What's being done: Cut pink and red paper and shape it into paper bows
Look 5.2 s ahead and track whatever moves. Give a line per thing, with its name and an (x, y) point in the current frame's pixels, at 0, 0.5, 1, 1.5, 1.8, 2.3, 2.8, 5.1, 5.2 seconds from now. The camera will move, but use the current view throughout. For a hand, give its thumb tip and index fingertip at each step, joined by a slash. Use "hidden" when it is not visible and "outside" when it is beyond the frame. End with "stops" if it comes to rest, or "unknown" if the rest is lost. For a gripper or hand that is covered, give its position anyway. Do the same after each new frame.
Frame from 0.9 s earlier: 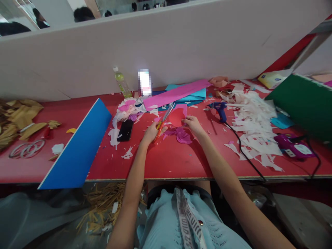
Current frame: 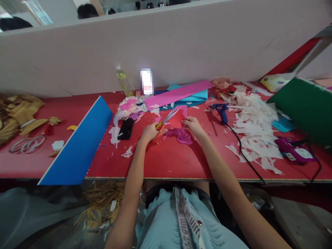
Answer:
yellow-handled scissors: (164, 122) (163, 123) (163, 123) (163, 124) (163, 124) (162, 123) (162, 123) (149, 127) (155, 125)
red paper piece with pink crepe edging: (177, 117) (176, 117) (176, 118) (176, 118) (175, 118) (175, 119) (173, 120) stops
left hand: (166, 130)/(161, 126) (166, 130)/(160, 128) (166, 129)/(160, 128) (166, 129)/(159, 130) (165, 129)/(158, 131) (160, 129)/(156, 128) (160, 128)/(157, 127) (158, 124)/(162, 123) (153, 127)/(153, 125)
right hand: (181, 122)/(181, 122) (181, 123)/(181, 123) (180, 123)/(181, 123) (180, 123)/(181, 123) (180, 123)/(181, 124) (180, 123)/(180, 125) (179, 125)/(180, 127) stops

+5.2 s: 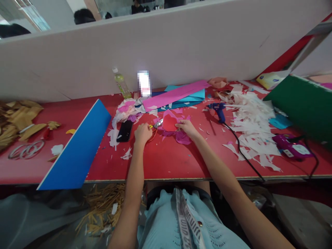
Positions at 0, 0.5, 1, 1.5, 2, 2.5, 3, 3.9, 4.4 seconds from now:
yellow-handled scissors: (154, 127) (152, 126) (159, 123) (166, 120) (166, 121) (165, 121) (165, 122) (159, 120) (160, 121)
red paper piece with pink crepe edging: (170, 122) (173, 118) (174, 116) (178, 111) (178, 111) (178, 111) (177, 111) (177, 112) (173, 116)
right hand: (174, 125)/(176, 126) (177, 123)/(179, 124) (179, 121)/(180, 122) (182, 118)/(182, 118) (182, 117)/(182, 118) (181, 118)/(182, 119) (181, 118)/(182, 118) (181, 119)/(182, 120) (177, 121)/(179, 123)

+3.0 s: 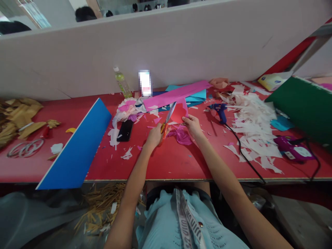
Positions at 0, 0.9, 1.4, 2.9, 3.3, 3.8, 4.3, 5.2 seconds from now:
yellow-handled scissors: (166, 122) (160, 120) (161, 121) stops
red paper piece with pink crepe edging: (178, 111) (178, 112) (174, 116) (174, 118) (174, 118) (173, 119) (172, 120) (172, 124)
left hand: (169, 128)/(164, 128) (159, 129)/(158, 122) (160, 129)/(158, 122) (161, 128)/(158, 127) (161, 128)/(157, 127) (162, 128)/(157, 127) (158, 126)/(156, 126) (159, 130)/(158, 124)
right hand: (182, 118)/(183, 119) (182, 119)/(183, 120) (178, 122)/(180, 123) (178, 122)/(180, 123) (179, 122)/(181, 123) (178, 123)/(180, 125) stops

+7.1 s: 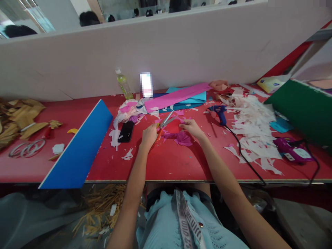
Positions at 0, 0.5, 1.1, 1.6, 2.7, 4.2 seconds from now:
yellow-handled scissors: (162, 125) (162, 125) (162, 126) (162, 126) (159, 124) (148, 130)
red paper piece with pink crepe edging: (174, 125) (173, 125) (173, 126) (174, 126) (175, 125) (166, 125)
left hand: (159, 131)/(159, 126) (160, 131)/(160, 128) (161, 129)/(160, 129) (160, 130)/(159, 130) (158, 128)/(154, 129) (158, 124)/(160, 125)
right hand: (179, 126)/(179, 127) (178, 126)/(179, 127) (178, 126)/(179, 127) (179, 126)/(180, 128) (181, 126)/(185, 128) (173, 128)/(171, 127)

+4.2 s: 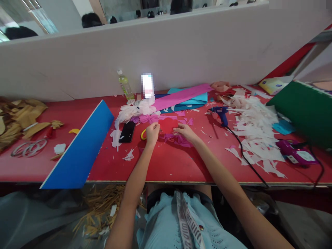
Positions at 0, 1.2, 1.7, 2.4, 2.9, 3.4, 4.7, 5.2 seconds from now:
yellow-handled scissors: (149, 131) (157, 128) (156, 131) (155, 123) (157, 126) (159, 129) stops
red paper piece with pink crepe edging: (168, 126) (173, 125) (176, 124) (177, 124) (180, 124) (179, 126) stops
left hand: (159, 125)/(162, 126) (156, 132)/(155, 130) (157, 136)/(153, 136) (152, 131)/(152, 126) (152, 132)/(154, 124) (156, 134)/(158, 127) (157, 134)/(159, 129) (157, 135)/(158, 132)
right hand: (174, 129)/(172, 128) (179, 126)/(181, 129) (181, 124)/(183, 129) (182, 125)/(184, 129) (185, 125)/(188, 130) (184, 126)/(186, 131) stops

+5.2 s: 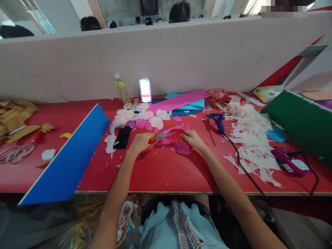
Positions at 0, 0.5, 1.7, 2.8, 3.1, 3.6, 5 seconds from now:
red paper piece with pink crepe edging: (175, 133) (175, 133) (173, 132) (173, 133) (173, 133) (173, 134) (172, 143)
right hand: (180, 135)/(184, 139) (180, 135)/(183, 140) (177, 133)/(179, 138) (177, 135)/(178, 140) (177, 135)/(178, 140) (177, 135)/(178, 140) (176, 142)/(179, 145)

